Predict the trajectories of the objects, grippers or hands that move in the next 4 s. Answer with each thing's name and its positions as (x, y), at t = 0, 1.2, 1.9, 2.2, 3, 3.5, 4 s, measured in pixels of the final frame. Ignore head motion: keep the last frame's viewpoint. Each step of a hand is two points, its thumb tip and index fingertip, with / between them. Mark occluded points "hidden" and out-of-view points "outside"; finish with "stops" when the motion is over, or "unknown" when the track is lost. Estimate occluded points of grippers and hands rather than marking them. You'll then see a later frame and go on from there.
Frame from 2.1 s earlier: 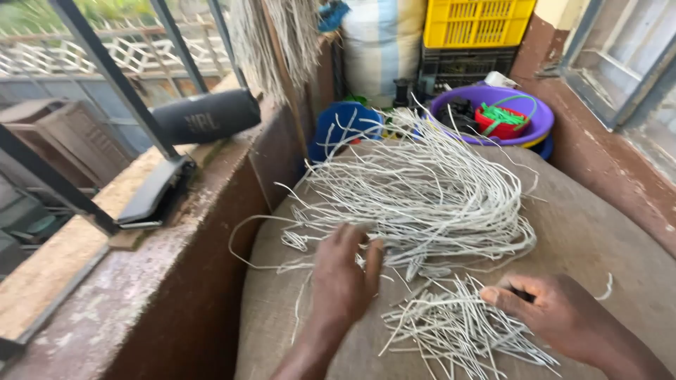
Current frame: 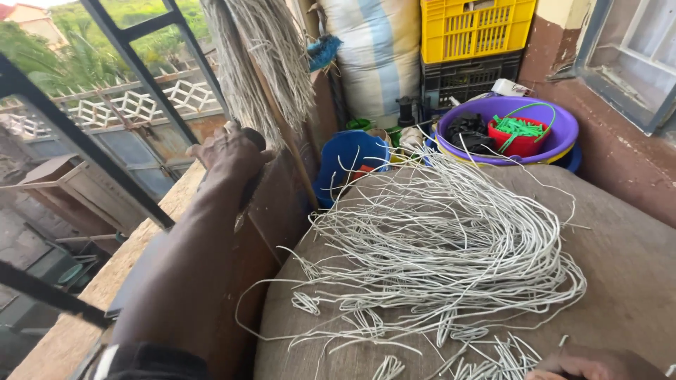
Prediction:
black JBL cylindrical speaker: (249, 140) (221, 187) stops
white wire strand: hidden (511, 317) (515, 336) (517, 366) (546, 374) outside (502, 363)
left hand: (272, 152)/(231, 134) (418, 319)/(444, 310) (458, 340)/(459, 342) (468, 367)/(502, 372) (484, 362)/(485, 356) (462, 354)/(450, 377) (448, 347)/(467, 352)

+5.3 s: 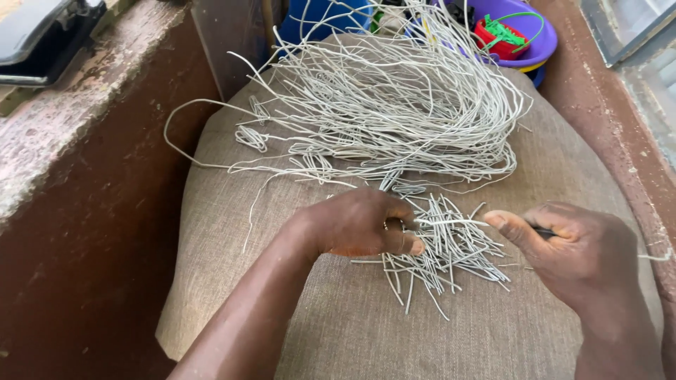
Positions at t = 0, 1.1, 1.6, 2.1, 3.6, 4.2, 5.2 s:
white wire strand: (456, 222) (439, 180) (507, 200) (530, 230) (482, 199) (511, 215) (483, 203)
left hand: (420, 251)/(405, 240) (414, 156)/(432, 167) (465, 200)/(474, 186) (464, 231)/(468, 230) (451, 204)/(439, 220) (462, 221)/(462, 225) (464, 196)/(477, 205)
right hand: (491, 218)/(558, 254) (469, 216)/(469, 236) (553, 187)/(548, 248) unknown

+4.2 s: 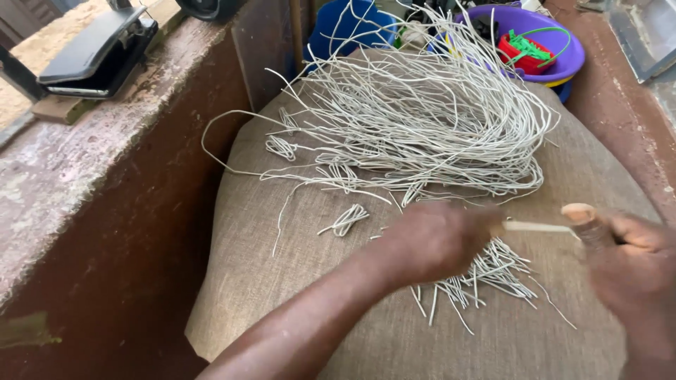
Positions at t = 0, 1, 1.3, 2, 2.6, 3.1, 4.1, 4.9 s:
white wire strand: (537, 227) (508, 213) (520, 233) (524, 230) (526, 233) (513, 222) (492, 229) (510, 219)
left hand: (486, 230)/(486, 235) (490, 205)/(503, 215) (481, 227)/(470, 229) (484, 228)/(494, 219) (490, 232)/(477, 241) (489, 236)/(479, 235) (473, 218)/(459, 237) (477, 205)/(476, 224)
right hand: (559, 212)/(579, 226) (541, 206)/(518, 256) (560, 200)/(590, 266) (567, 198)/(575, 257) (566, 197)/(575, 257) (533, 202)/(549, 257) (505, 215)/(521, 238) (539, 219)/(523, 240)

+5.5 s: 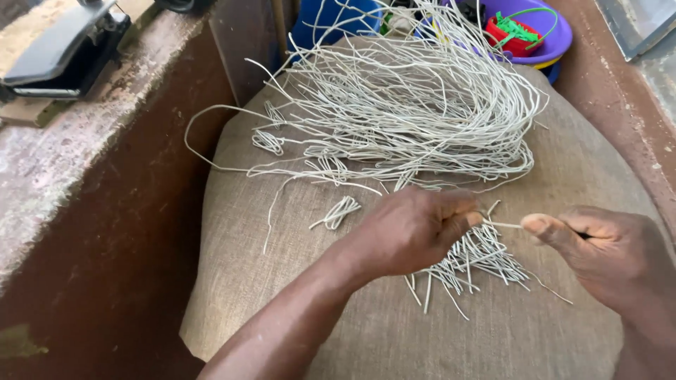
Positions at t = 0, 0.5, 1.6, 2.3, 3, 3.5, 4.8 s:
white wire strand: (503, 225) (500, 206) (485, 204) (479, 209) (474, 207) (493, 215) (481, 212)
left hand: (477, 218)/(447, 232) (470, 192)/(475, 215) (463, 189)/(453, 209) (466, 179)/(478, 189) (468, 183)/(482, 186) (473, 210)/(463, 199) (467, 199)/(472, 196)
right hand: (531, 221)/(542, 248) (525, 216)/(519, 249) (506, 210)/(509, 248) (499, 217)/(495, 262) (494, 218)/(490, 257) (513, 212)/(573, 254) (494, 207)/(510, 257)

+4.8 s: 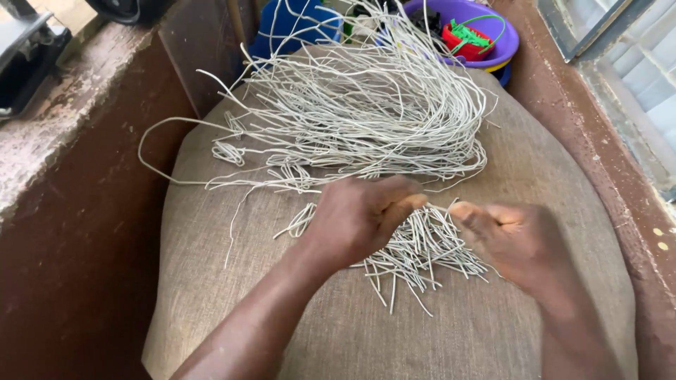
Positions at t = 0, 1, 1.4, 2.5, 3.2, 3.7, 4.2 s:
white wire strand: (437, 208) (441, 214) (415, 196) (432, 214) (437, 218) (433, 205) (423, 195)
left hand: (420, 197)/(426, 193) (423, 205)/(400, 225) (402, 167)/(418, 170) (418, 202)/(399, 204) (426, 213)/(411, 231) (406, 211)/(407, 220) (408, 193)/(409, 202)
right hand: (450, 203)/(468, 249) (458, 209)/(524, 240) (416, 204)/(410, 256) (447, 220)/(451, 238) (446, 227)/(434, 217) (449, 203)/(439, 216) (432, 202)/(428, 216)

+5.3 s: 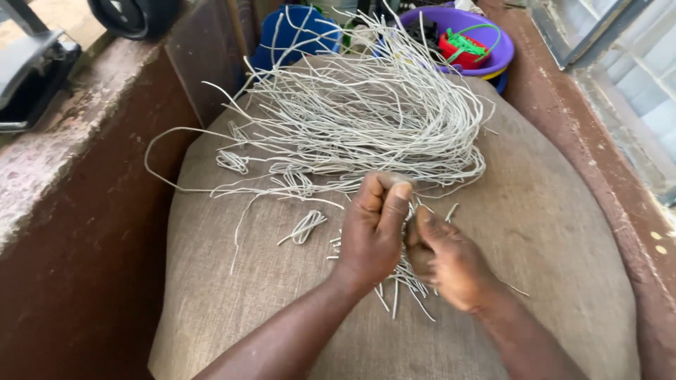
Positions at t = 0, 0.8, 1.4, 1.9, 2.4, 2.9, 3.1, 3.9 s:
white wire strand: (415, 201) (448, 224) (438, 213) (441, 223) (444, 194) (438, 258) hidden hidden
left hand: (410, 188)/(413, 191) (426, 228)/(421, 230) (418, 214)/(415, 215) (420, 232)/(418, 231) (409, 194)/(403, 208) (408, 182)/(408, 211) (417, 212)/(414, 219) (287, 156)/(299, 151)
right hand: (431, 207)/(419, 230) (461, 220)/(479, 253) (457, 210)/(465, 242) (457, 219)/(468, 249) (464, 202)/(460, 234) (449, 232)/(422, 234) (452, 230)/(436, 224) (465, 205)/(450, 197)

